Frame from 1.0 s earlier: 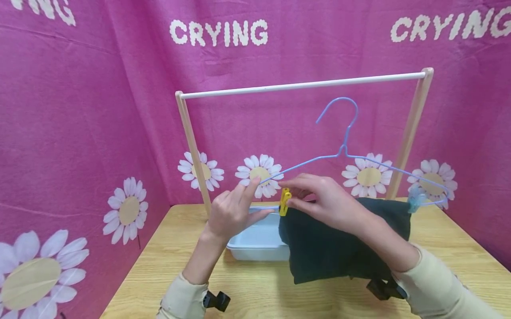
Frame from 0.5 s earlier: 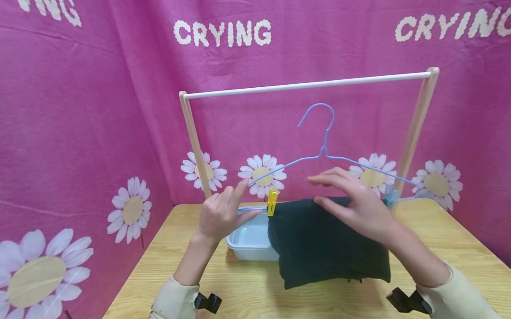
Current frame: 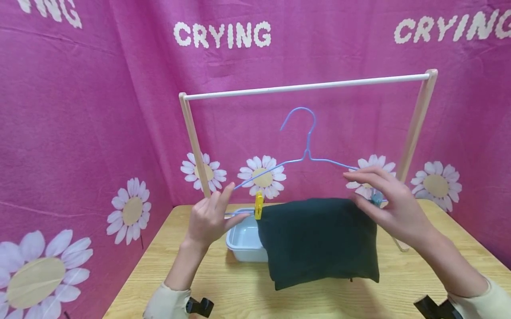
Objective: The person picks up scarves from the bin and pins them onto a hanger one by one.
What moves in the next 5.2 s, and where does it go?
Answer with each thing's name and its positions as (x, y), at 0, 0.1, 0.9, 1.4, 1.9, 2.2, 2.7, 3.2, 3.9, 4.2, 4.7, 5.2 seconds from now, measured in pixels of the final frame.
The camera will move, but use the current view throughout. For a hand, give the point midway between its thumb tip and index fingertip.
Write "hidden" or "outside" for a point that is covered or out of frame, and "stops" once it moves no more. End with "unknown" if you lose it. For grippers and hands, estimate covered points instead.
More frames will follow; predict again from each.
blue wire hanger: (307, 156) (305, 156) (290, 158) (289, 157) (290, 158) (291, 159) (291, 159) (282, 157) (293, 149) (297, 146) (302, 141) (313, 135)
dark green folded scarf: (319, 241) (316, 241) (306, 242) (306, 241) (305, 243) (305, 245) (304, 246) (300, 241) (308, 227) (311, 225) (315, 221) (326, 213)
yellow clothespin: (259, 206) (256, 207) (244, 207) (245, 205) (244, 205) (244, 204) (243, 205) (236, 204) (247, 187) (251, 183) (256, 177) (269, 168)
light blue clothespin: (377, 197) (375, 194) (362, 198) (361, 198) (361, 204) (364, 208) (363, 211) (357, 203) (367, 197) (371, 196) (376, 191) (385, 185)
left hand: (246, 198) (244, 199) (233, 200) (233, 198) (234, 197) (235, 195) (232, 196) (227, 195) (212, 191) (213, 199) (218, 209) (220, 210)
right hand: (348, 190) (354, 189) (371, 189) (364, 190) (364, 198) (366, 202) (366, 204) (361, 199) (375, 196) (379, 194) (383, 189) (394, 183)

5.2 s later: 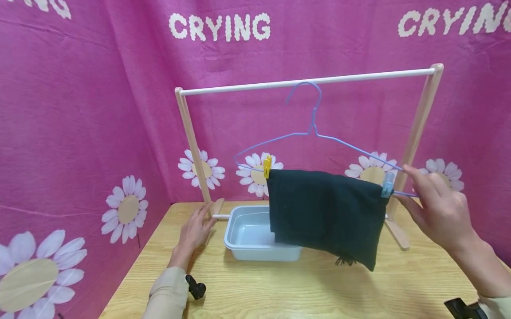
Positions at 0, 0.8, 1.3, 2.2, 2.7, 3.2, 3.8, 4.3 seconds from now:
blue wire hanger: (313, 132) (333, 124) (341, 121) (348, 110) (362, 102) (365, 101) (366, 119) (366, 122)
dark green folded scarf: (327, 214) (342, 206) (350, 203) (359, 196) (367, 191) (370, 188) (375, 197) (376, 197)
yellow clothespin: (267, 167) (287, 156) (295, 153) (301, 145) (309, 137) (315, 134) (326, 149) (328, 149)
light blue clothespin: (388, 184) (406, 181) (414, 179) (428, 168) (439, 164) (438, 162) (429, 174) (427, 178)
right hand: (397, 183) (419, 181) (427, 180) (442, 168) (455, 164) (453, 161) (441, 172) (440, 176)

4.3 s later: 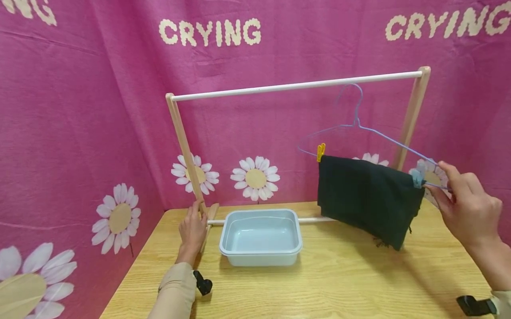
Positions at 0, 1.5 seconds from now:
blue wire hanger: (357, 124) (367, 116)

